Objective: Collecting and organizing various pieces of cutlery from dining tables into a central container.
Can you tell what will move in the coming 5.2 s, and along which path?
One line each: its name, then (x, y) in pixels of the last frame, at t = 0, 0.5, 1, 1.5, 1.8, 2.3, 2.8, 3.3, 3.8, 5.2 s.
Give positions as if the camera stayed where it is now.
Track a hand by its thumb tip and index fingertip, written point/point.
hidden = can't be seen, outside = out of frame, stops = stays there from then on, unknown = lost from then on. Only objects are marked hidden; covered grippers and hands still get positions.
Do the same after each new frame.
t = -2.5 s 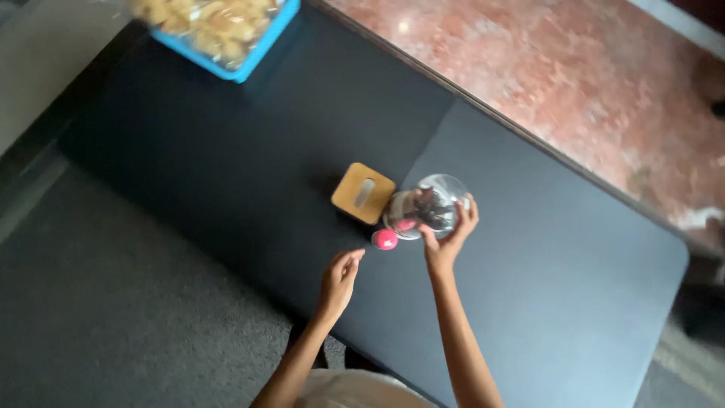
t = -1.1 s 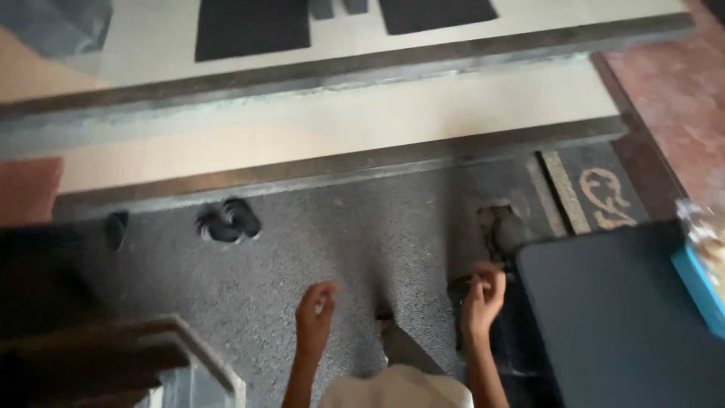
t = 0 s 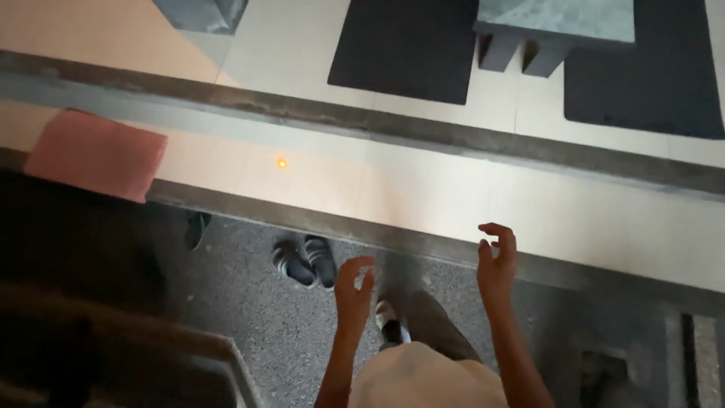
left hand: (371, 271)/(370, 261) (406, 121)/(394, 97) outside outside outside outside outside outside outside outside
right hand: (484, 242)/(483, 228) (469, 141)/(485, 116) outside outside outside outside outside outside outside outside

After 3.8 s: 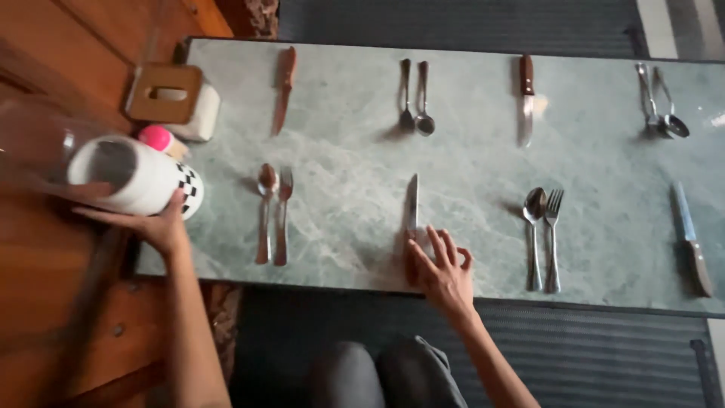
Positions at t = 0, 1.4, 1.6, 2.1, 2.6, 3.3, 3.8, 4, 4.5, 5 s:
white patterned cutlery holder: (142, 179) (418, 215) stops
clear plastic dome lid: (54, 150) (424, 176) (439, 199) (412, 165) (358, 183) (354, 178) stops
wooden-handled knife: (412, 227) (463, 242) (535, 273) (601, 250) (440, 199) (431, 203) (431, 203) (431, 203) hidden hidden
wooden-handled knife: (692, 240) (692, 240) (692, 240) (692, 240) (692, 240) (653, 236) (538, 220) (501, 219) (430, 218) (426, 267)
wooden-handled knife: (284, 90) (284, 90) (284, 90) (284, 90) (284, 90) (284, 90) (284, 90) (284, 90) (284, 90) (304, 73)
left hand: (181, 190)/(78, 214) (431, 252)/(370, 209) (439, 260)/(355, 171) (432, 231)/(374, 135) (375, 194)/(331, 156) (303, 212)/(277, 191) (278, 245)/(259, 235) (280, 220)/(259, 197) (287, 102)/(281, 58) (304, 85)/(296, 69)
right hand: (425, 268)/(413, 240) (451, 266)/(455, 263) (531, 276)/(537, 283) (645, 255)/(652, 256) (452, 199)/(462, 184) (668, 256)/(664, 249) (597, 250)/(616, 237) (544, 231)/(542, 219) (440, 207)/(437, 186) (514, 101)/(524, 97)

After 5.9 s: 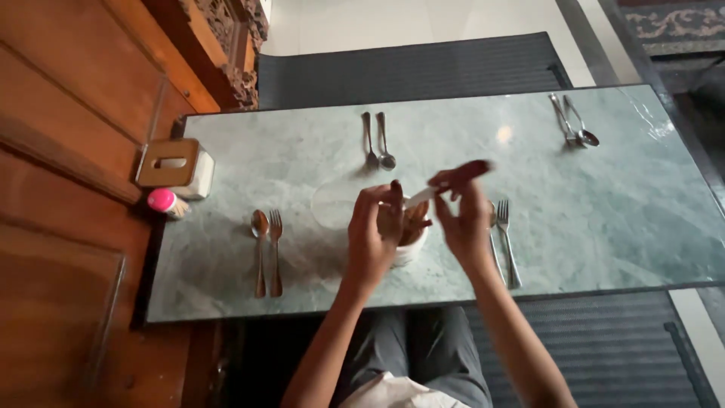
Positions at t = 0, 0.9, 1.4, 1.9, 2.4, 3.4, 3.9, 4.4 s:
wooden-handled knife: (394, 198) (382, 208) (379, 211) (377, 220) (377, 220) (377, 220) hidden hidden
wooden-handled knife: (442, 186) (420, 209) (418, 212) (421, 215) (421, 215) hidden hidden hidden
metal spoon and fork pair: (502, 243) (502, 243) (502, 243) (500, 239) (489, 236) (406, 189) (390, 201) (393, 217)
metal spoon and fork pair: (267, 252) (267, 252) (267, 252) (267, 252) (268, 244) (302, 251) (332, 261) (345, 253)
left hand: (403, 200)/(397, 185) (396, 237)/(382, 196) (383, 221)/(379, 208) (312, 262)/(302, 249) (278, 250)/(259, 244) (302, 261)/(298, 260) (331, 281)/(327, 277) (347, 273)/(340, 270)
right hand: (437, 194)/(440, 181) (415, 204)/(412, 178) (424, 221)/(426, 195) (496, 240)/(516, 234) (489, 244)/(496, 241) (404, 195)/(404, 183) (390, 196)/(384, 188) (401, 205)/(388, 198)

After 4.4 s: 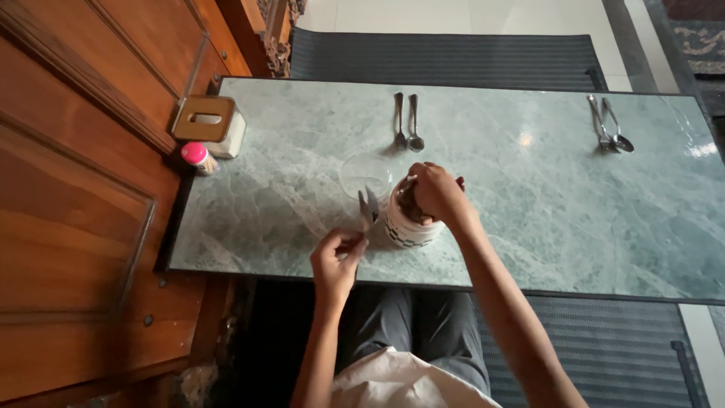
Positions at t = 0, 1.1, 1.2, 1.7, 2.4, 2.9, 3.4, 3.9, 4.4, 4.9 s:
metal spoon and fork pair: (365, 221) (444, 170) (433, 177) hidden hidden hidden hidden hidden hidden hidden
metal spoon and fork pair: (407, 122) (407, 122) (407, 122) (407, 122) (403, 134) (419, 141) (466, 193) (418, 275) (444, 262) (463, 257)
left hand: (364, 240)/(358, 236) (382, 227)/(374, 218) (382, 232)/(374, 222) (378, 237)/(372, 228) (382, 275)/(377, 266) (375, 266)/(371, 265) (398, 232)/(408, 227) (436, 295)/(410, 258) (413, 275)/(418, 277) (459, 323)/(455, 310)
right hand: (424, 182)/(412, 174) (458, 140)/(456, 135) (442, 153)/(439, 147) (440, 187)/(421, 169) (398, 138)/(419, 131) (422, 149)/(423, 149) (477, 195)/(469, 172) (436, 289)/(428, 257) (454, 276)/(467, 249) (468, 246)/(451, 245)

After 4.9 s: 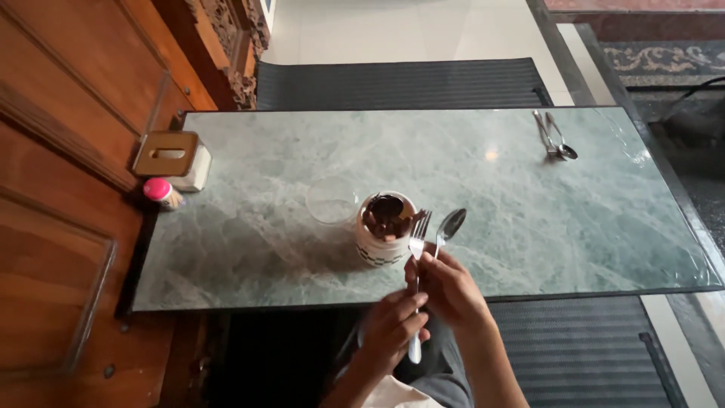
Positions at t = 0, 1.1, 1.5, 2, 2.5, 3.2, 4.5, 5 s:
clear plastic dome lid: (332, 201) (332, 201) (332, 201) (332, 201) (332, 201) (332, 201) (324, 200) (302, 184)
metal spoon and fork pair: (426, 263) (392, 199) (396, 203) hidden hidden hidden hidden hidden
metal spoon and fork pair: (553, 136) (553, 136) (553, 136) (553, 136) (565, 147) (510, 130) (378, 205) (383, 206)
left hand: (429, 327)/(422, 313) (384, 195)/(389, 186) (384, 201)/(386, 195) (404, 227)/(397, 186) (319, 274)/(324, 260) (334, 261)/(328, 233) (345, 222)/(322, 178) (333, 214)/(295, 152)
right hand: (430, 253)/(415, 253) (394, 202)/(405, 196) (394, 210)/(400, 193) (541, 164)/(558, 161) (578, 171)/(579, 177) (559, 126)/(557, 126) (389, 221)/(379, 216) (392, 209)/(393, 205)

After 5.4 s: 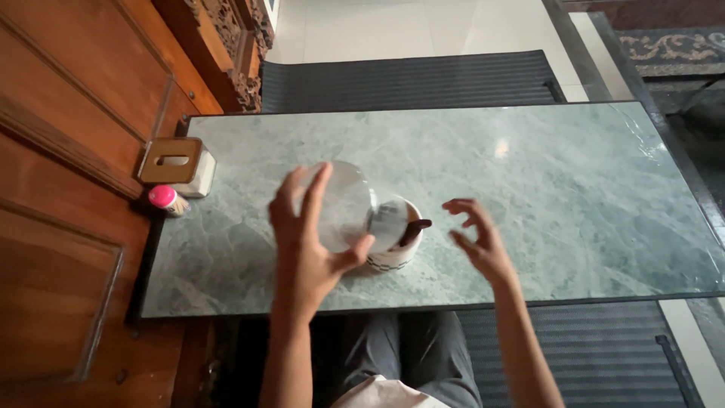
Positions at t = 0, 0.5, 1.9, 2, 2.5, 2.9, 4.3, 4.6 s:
white patterned cutlery holder: (392, 238) (404, 242) (231, 233) (210, 234) (150, 226) (150, 228) hidden hidden
clear plastic dome lid: (349, 210) (410, 204) (200, 198) (171, 201) (95, 194) (83, 198) hidden hidden
left hand: (373, 237)/(327, 168) (434, 230)/(405, 172) (259, 246)/(202, 248) (240, 244)/(181, 250) (179, 229)/(111, 243) (240, 249)/(192, 254) unknown
right hand: (450, 228)/(447, 211) (403, 271)/(431, 224) (353, 275)/(349, 250) (359, 276)/(347, 260) (358, 271)/(350, 262) (406, 266)/(401, 254) unknown

